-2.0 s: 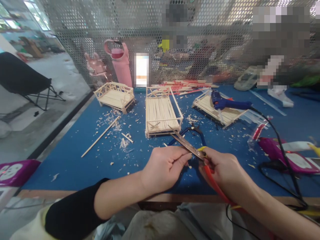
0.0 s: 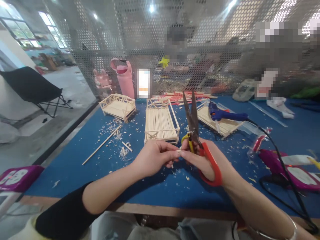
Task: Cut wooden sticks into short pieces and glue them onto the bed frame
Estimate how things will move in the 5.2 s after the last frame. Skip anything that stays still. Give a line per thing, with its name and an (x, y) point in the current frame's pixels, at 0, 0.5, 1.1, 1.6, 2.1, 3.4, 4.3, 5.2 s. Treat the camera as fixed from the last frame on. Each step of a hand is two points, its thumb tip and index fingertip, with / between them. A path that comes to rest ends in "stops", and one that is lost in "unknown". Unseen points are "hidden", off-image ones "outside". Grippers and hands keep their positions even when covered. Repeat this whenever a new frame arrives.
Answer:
red and yellow handled scissors: (194, 137) (204, 136) (202, 136) (208, 145) (213, 146) (210, 134) (197, 163) (194, 165)
short wooden stick piece: (178, 151) (180, 153) (177, 153) (178, 155) (174, 151) (164, 161) (178, 154) (181, 164)
left hand: (183, 153)/(183, 159) (181, 161)/(182, 151) (182, 154)/(185, 164) (182, 151)/(179, 160) (185, 153)/(181, 161) (165, 166)/(158, 167) (187, 159)/(183, 161) (180, 164)/(189, 170)
right hand: (179, 152)/(183, 153) (180, 150)/(184, 159) (179, 150)/(182, 163) (178, 157)/(183, 157) (182, 156)/(184, 155) (184, 149)/(192, 145) (189, 177)/(198, 172) (194, 178)/(199, 178)

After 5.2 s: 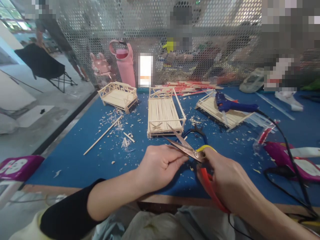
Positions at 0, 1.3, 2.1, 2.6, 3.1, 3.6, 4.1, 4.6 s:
red and yellow handled scissors: (198, 156) (200, 155) (201, 157) (203, 163) (201, 158) (200, 155) (201, 156) (203, 157)
short wooden stick piece: (187, 154) (182, 143) (188, 150) (189, 153) (190, 153) (186, 149) (186, 150) (187, 152)
left hand: (186, 155)/(194, 160) (181, 147)/(187, 148) (190, 152)/(194, 164) (188, 155)/(194, 169) (191, 160)/(201, 168) (185, 153)/(191, 160) (185, 155)/(192, 162) (185, 156)/(197, 162)
right hand: (198, 168)/(204, 169) (202, 167)/(207, 167) (204, 170)/(201, 166) (204, 174)/(199, 171) (204, 171)/(200, 165) (203, 167)/(196, 157) (204, 170)/(196, 155) (207, 168)/(205, 165)

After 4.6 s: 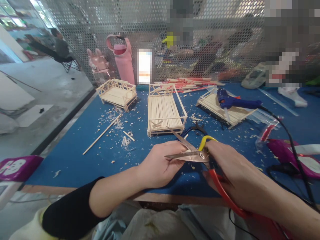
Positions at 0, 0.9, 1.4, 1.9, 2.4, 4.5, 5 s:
red and yellow handled scissors: (204, 156) (205, 158) (201, 152) (202, 153) (204, 156) (238, 152) (246, 160)
short wooden stick piece: (188, 151) (188, 156) (183, 144) (185, 148) (188, 151) (167, 141) (169, 155)
left hand: (186, 155)/(199, 161) (187, 153)/(198, 159) (183, 147)/(190, 155) (186, 152)/(193, 158) (189, 154)/(193, 163) (166, 141)/(168, 147) (165, 157)/(159, 156)
right hand: (208, 167)/(206, 164) (211, 167)/(213, 172) (207, 167)/(203, 162) (209, 165)/(204, 159) (213, 169)/(206, 165) (221, 164)/(219, 164) unknown

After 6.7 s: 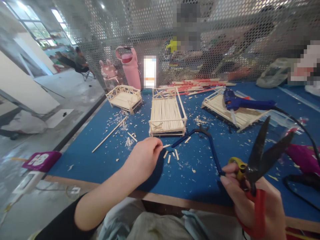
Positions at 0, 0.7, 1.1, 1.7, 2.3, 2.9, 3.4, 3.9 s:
red and yellow handled scissors: (250, 176) (217, 148) (211, 156) (200, 168) (200, 172) (205, 166) (257, 165) (275, 171)
short wooden stick piece: (166, 146) (182, 159) (165, 151) (179, 155) (181, 163) (176, 161) (165, 155) hidden
left hand: (159, 147)/(161, 153) (184, 164)/(186, 164) (171, 149)/(172, 160) (181, 154)/(182, 164) (176, 165)/(182, 181) (175, 161)/(178, 174) (162, 152)/(164, 150) (174, 153)/(177, 157)
right hand: (224, 173)/(224, 174) (184, 158)/(192, 159) (198, 166)/(194, 168) (195, 185)/(199, 185) (197, 181)/(196, 178) (206, 171)/(206, 174) (232, 167)/(235, 171) (237, 169)/(241, 170)

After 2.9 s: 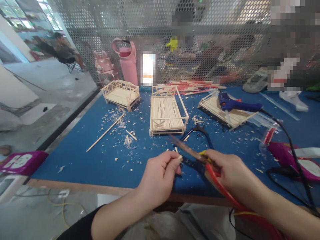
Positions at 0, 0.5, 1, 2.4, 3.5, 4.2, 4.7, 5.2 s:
red and yellow handled scissors: (204, 162) (250, 159) (264, 164) (257, 168) stops
short wooden stick piece: (180, 158) (166, 153) hidden (168, 154) (167, 156) (177, 153) (178, 153) (173, 155)
short wooden stick piece: (177, 152) (177, 152) (177, 152) (177, 152) (177, 152) (174, 161) stops
left hand: (178, 158)/(181, 171) (162, 150)/(163, 148) (174, 151)/(176, 154) (165, 152)/(171, 150) (162, 159)/(164, 159) (167, 154)/(178, 154) (171, 155)/(176, 158) (168, 153)/(175, 155)
right hand: (206, 167)/(205, 170) (229, 162)/(231, 166) (232, 164)/(235, 165) (229, 166)/(235, 166) stops

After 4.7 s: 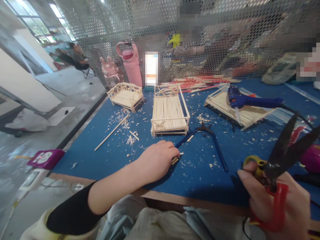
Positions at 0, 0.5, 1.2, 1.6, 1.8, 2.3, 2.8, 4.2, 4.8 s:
red and yellow handled scissors: (270, 172) (271, 173) (271, 173) (271, 173) (269, 173) (271, 173) (271, 173) (220, 154) (229, 150)
short wooden stick piece: (180, 154) (175, 156) (172, 157) (171, 156) (170, 156) (171, 156) (170, 157) (188, 170) (195, 163)
left hand: (173, 155)/(179, 159) (169, 153)/(177, 156) (173, 164)/(174, 138) (169, 160)/(170, 135) (168, 160)/(168, 136) (160, 153)/(168, 134) (161, 155)/(174, 137) (178, 167)/(193, 146) (189, 165)/(191, 151)
right hand: (239, 169)/(245, 171) (238, 169)/(244, 172) (238, 169)/(244, 173) (237, 169)/(244, 172) (237, 168)/(244, 171) (238, 169)/(244, 173) (240, 168)/(244, 172) (190, 168)/(198, 169) (196, 165)/(202, 164)

